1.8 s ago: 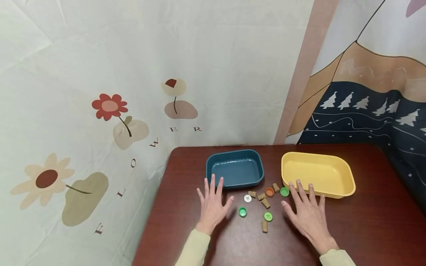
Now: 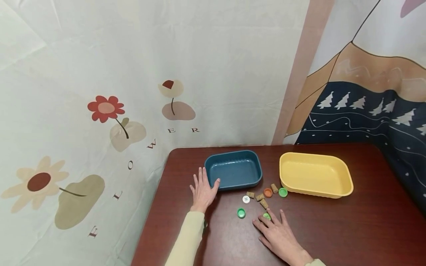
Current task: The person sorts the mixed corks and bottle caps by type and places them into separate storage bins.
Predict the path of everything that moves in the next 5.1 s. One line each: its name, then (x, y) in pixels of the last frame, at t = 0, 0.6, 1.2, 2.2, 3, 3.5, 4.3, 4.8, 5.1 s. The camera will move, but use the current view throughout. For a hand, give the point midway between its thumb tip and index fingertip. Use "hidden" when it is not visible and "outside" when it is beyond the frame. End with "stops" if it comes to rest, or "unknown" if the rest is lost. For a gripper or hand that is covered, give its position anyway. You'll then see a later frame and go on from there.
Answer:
brown cork: hidden (263, 228) (269, 211) (253, 178) stops
right hand: (250, 231) (255, 232) (263, 214) (246, 178) (245, 174) (247, 173) (260, 191) (259, 205) (256, 207)

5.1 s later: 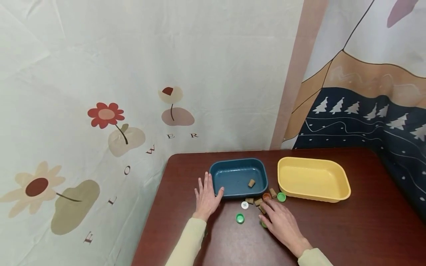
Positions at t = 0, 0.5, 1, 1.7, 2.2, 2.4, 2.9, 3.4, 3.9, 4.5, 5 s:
brown cork: (262, 209) (262, 210) (262, 211) (263, 209) (262, 202) (261, 198) (249, 186) (238, 182) (235, 183) (236, 185) (239, 186)
right hand: (255, 211) (252, 212) (254, 212) (256, 211) (256, 203) (255, 200) (242, 189) (230, 183) (228, 183) (229, 182) (231, 182)

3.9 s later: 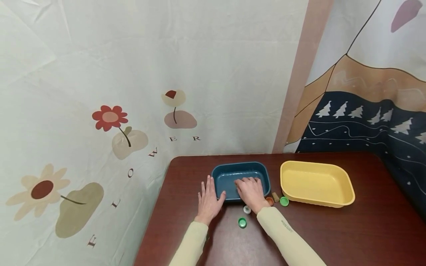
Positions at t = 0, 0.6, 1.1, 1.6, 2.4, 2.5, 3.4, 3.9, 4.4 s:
right hand: (230, 186) (232, 185) (234, 185) (239, 188) (257, 199) (259, 200) (262, 203) (265, 199) (268, 206)

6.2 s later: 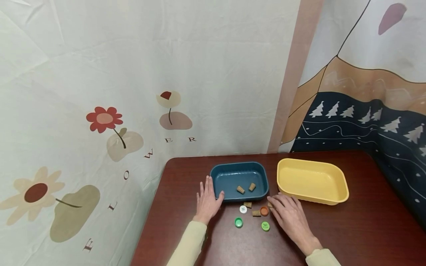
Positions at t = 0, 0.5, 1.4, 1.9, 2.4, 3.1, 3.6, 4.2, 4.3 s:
brown cork: (270, 204) (263, 196) (249, 183) stops
right hand: (264, 205) (257, 197) (242, 183) (239, 185) (238, 183) (239, 185) (241, 194) (245, 209) (245, 212)

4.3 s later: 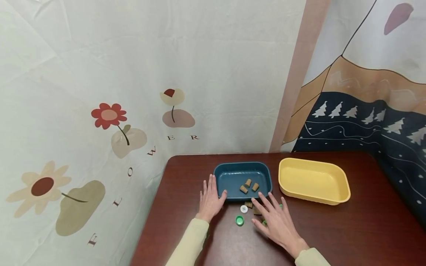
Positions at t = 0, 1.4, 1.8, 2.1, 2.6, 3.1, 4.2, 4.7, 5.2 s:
brown cork: (257, 211) hidden hidden (257, 212) (256, 213) (257, 209) (258, 190) (254, 184) (251, 184)
brown cork: (248, 205) (248, 205) (249, 204) (251, 207) (250, 211) (222, 252) stops
right hand: (247, 211) (246, 215) (248, 213) (252, 214) (252, 217) (251, 211) (252, 192) (248, 186) (244, 184)

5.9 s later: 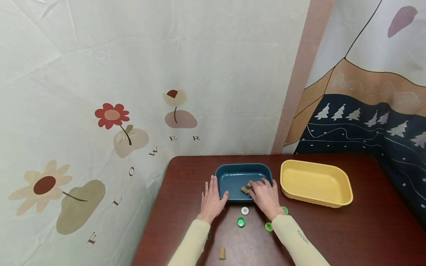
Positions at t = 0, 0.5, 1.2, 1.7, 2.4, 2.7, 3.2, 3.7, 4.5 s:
brown cork: (222, 253) (222, 253) (222, 253) (222, 253) (222, 253) (222, 253) (222, 253) (223, 251) (228, 230)

